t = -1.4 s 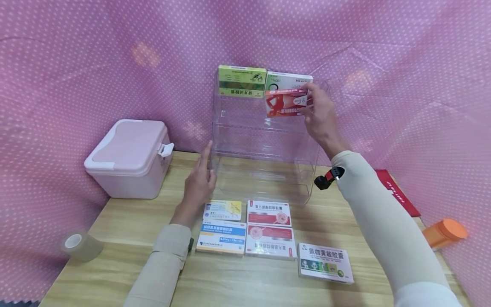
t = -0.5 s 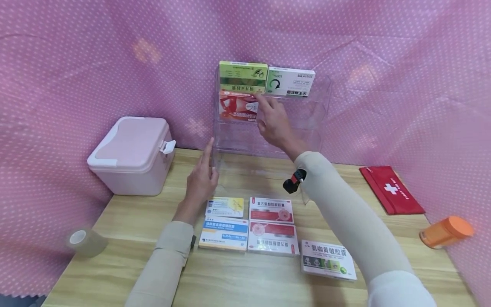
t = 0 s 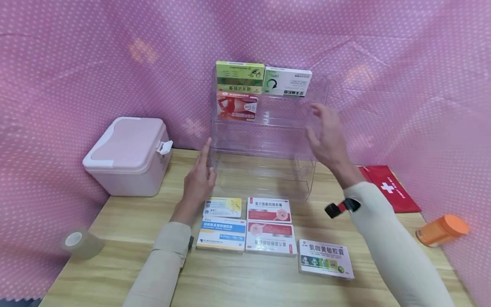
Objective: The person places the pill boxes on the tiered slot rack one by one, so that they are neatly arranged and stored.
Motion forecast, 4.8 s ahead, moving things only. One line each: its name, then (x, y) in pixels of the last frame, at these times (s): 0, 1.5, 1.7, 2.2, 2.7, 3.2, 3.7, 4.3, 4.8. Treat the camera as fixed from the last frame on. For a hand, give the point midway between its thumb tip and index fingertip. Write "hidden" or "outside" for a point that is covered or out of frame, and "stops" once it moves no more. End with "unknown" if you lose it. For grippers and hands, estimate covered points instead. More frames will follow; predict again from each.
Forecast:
white and green medicine box: (325, 259) (325, 261) (325, 261) (326, 261) (328, 248) (327, 229) (330, 218) (336, 198) (339, 183)
right hand: (305, 117) (325, 256) (325, 255) (328, 251) (334, 240) (336, 226) (340, 217) (347, 199) (350, 185)

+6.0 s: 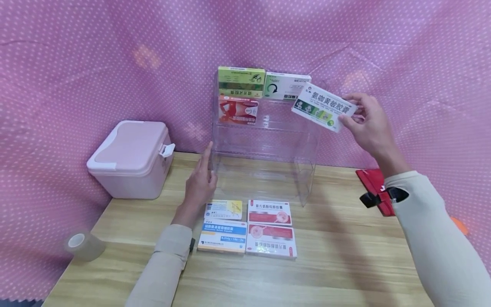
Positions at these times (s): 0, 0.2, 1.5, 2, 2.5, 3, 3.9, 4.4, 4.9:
white and green medicine box: (324, 107) (317, 98) (278, 113) stops
right hand: (337, 110) (330, 101) (291, 109) (298, 111) (303, 174) (286, 232) (287, 239) stops

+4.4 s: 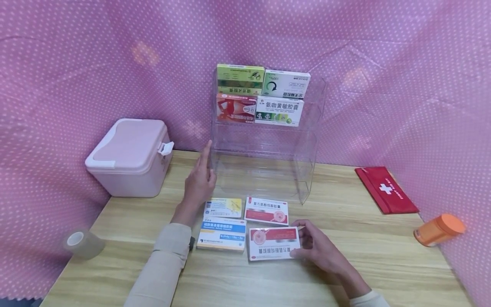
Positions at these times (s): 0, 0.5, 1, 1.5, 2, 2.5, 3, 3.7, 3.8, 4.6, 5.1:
white medicine box with red stripe: (275, 243) (275, 244) (278, 236) (281, 230) (285, 220) (286, 212) (287, 207) (286, 196) (286, 194) (289, 164) (282, 131)
right hand: (287, 239) (288, 239) (291, 232) (294, 226) (299, 217) (300, 210) (301, 206) (301, 194) (301, 192) (304, 165) (297, 132)

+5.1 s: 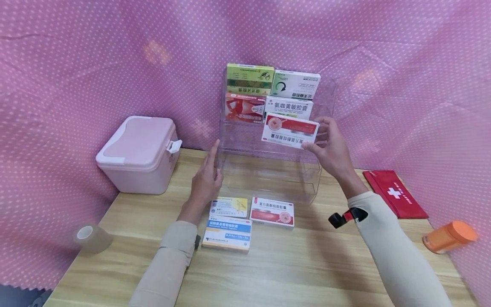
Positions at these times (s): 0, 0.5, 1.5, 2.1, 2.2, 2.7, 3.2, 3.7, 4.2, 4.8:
white medicine box with red stripe: (290, 132) (277, 129) (246, 136) stops
white medicine box with red stripe: (272, 211) (272, 211) (272, 211) (271, 210) (274, 211) (284, 222) (285, 227) (286, 231) (290, 228) (295, 216)
right hand: (306, 133) (291, 128) (270, 138) (280, 208) (283, 212) (292, 219) (294, 222) (295, 222) (300, 220) (305, 210)

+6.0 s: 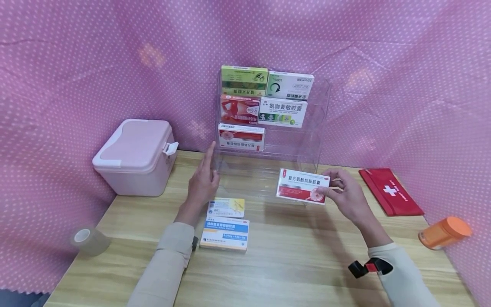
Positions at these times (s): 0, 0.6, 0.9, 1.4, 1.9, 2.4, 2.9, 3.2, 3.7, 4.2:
white medicine box with red stripe: (302, 186) (304, 161) (305, 145) (299, 128) (290, 133) (285, 138) stops
right hand: (316, 183) (319, 159) (319, 144) (310, 125) (300, 129) (299, 135) (297, 152) (271, 193) (240, 230) (241, 232)

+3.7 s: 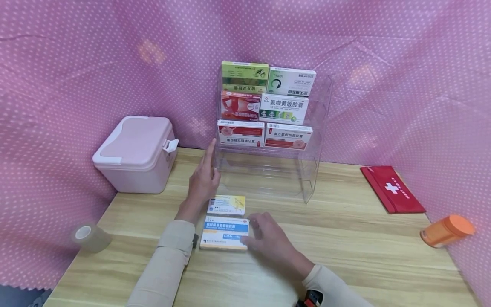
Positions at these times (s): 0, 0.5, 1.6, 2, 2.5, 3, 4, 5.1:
blue and white medicine box: (225, 233) (227, 236) (234, 243) (239, 239) (249, 222) (266, 197) (286, 141) (252, 156)
right hand: (241, 228) (242, 230) (247, 232) (252, 229) (263, 214) (281, 192) (300, 141) (263, 152)

